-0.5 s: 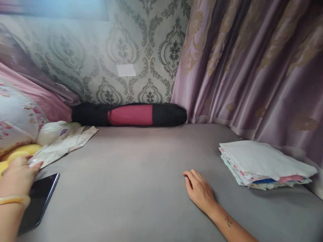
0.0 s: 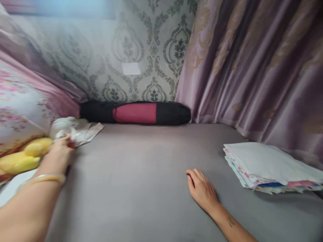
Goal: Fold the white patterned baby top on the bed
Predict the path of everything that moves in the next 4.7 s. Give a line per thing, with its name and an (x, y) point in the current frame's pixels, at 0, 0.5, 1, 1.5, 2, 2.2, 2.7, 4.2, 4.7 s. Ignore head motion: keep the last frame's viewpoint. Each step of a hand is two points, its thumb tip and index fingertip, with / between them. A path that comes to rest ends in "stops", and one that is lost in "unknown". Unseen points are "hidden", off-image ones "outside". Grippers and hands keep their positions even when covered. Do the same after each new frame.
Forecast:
white patterned baby top: hidden (120, 139) (156, 184) (167, 168) (178, 150) (176, 157) (162, 166) (158, 200) (157, 179)
right hand: (191, 177)/(186, 176) (190, 178)/(185, 176) (171, 170)/(166, 165) (177, 138)/(174, 141) (200, 125)/(196, 123) (210, 124)/(201, 121) (205, 120)/(203, 119) (178, 155)/(177, 156) (176, 145)/(175, 146)

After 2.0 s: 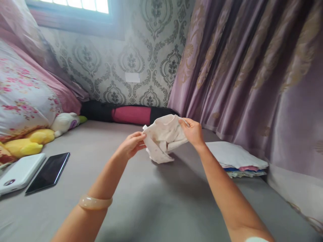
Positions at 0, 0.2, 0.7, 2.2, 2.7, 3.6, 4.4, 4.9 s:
white patterned baby top: (164, 136) (162, 137) (153, 145) (147, 182) (147, 168) (147, 171) (148, 165) (147, 165)
left hand: (150, 135)/(146, 136) (140, 118)/(137, 119) (135, 112)/(133, 113) (132, 146)/(132, 147) (135, 139)/(135, 139) (142, 139)/(140, 140) (110, 162)/(101, 165) unknown
right hand: (179, 120)/(178, 120) (182, 118)/(179, 117) (181, 116)/(181, 117) (166, 148)/(165, 150) (165, 141)/(164, 142) (158, 140)/(159, 141) (185, 170)/(187, 171) (191, 151)/(191, 152)

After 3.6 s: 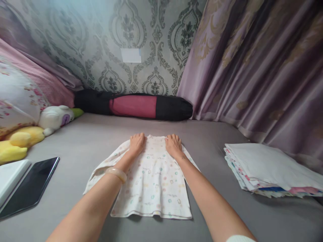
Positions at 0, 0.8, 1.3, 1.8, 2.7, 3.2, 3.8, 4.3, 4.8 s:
white patterned baby top: (153, 176) (154, 178) (153, 173) (154, 177) (154, 182) (153, 184) (152, 177) (154, 183) (161, 182)
left hand: (146, 138)/(144, 138) (105, 173)/(96, 175) unknown
right hand: (166, 139)/(167, 139) (203, 182)/(205, 183) (211, 157)/(211, 158) (219, 158)/(215, 157) (182, 199)/(188, 206) (187, 198)/(190, 197) (159, 183)/(162, 166) (167, 216)/(167, 216) (181, 171)/(179, 178)

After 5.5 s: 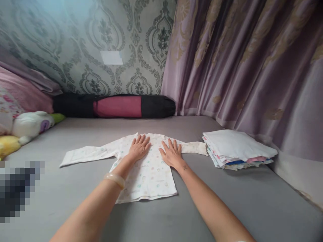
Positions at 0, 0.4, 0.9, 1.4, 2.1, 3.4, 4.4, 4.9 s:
white patterned baby top: (147, 167) (147, 167) (146, 167) (145, 164) (143, 166) (142, 170) (137, 169) (138, 169)
left hand: (150, 144)/(149, 137) (150, 144)/(149, 137) (159, 145)/(164, 143) (165, 139)/(170, 138) (166, 137)/(166, 135) (158, 152)/(156, 136) (130, 147)/(131, 136) (129, 149)/(134, 143)

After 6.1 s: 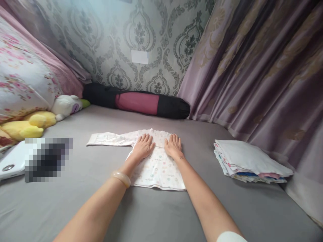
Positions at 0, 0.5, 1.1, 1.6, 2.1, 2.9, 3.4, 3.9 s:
right hand: (166, 140)/(172, 136) (168, 141)/(175, 136) (165, 137)/(169, 132) (164, 138)/(167, 133) (160, 161)/(162, 151) (154, 177)/(154, 161) (169, 159)/(171, 153) (172, 148)/(169, 148)

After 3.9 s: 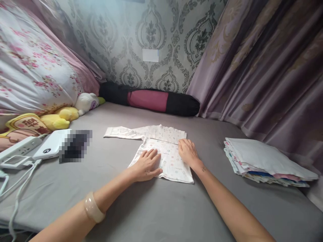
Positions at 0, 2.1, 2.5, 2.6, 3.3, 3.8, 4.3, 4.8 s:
left hand: (162, 169)/(162, 156) (115, 114)/(114, 112) (134, 109)/(134, 108) (141, 111)/(140, 109) (165, 130)/(165, 129) (158, 140)/(159, 131) (159, 137)/(159, 133) (146, 138)/(145, 139)
right hand: (180, 144)/(178, 144) (143, 131)/(147, 128) (148, 129)/(148, 126) (155, 127)/(153, 125) (178, 133)/(172, 131) (174, 136)/(175, 132) unknown

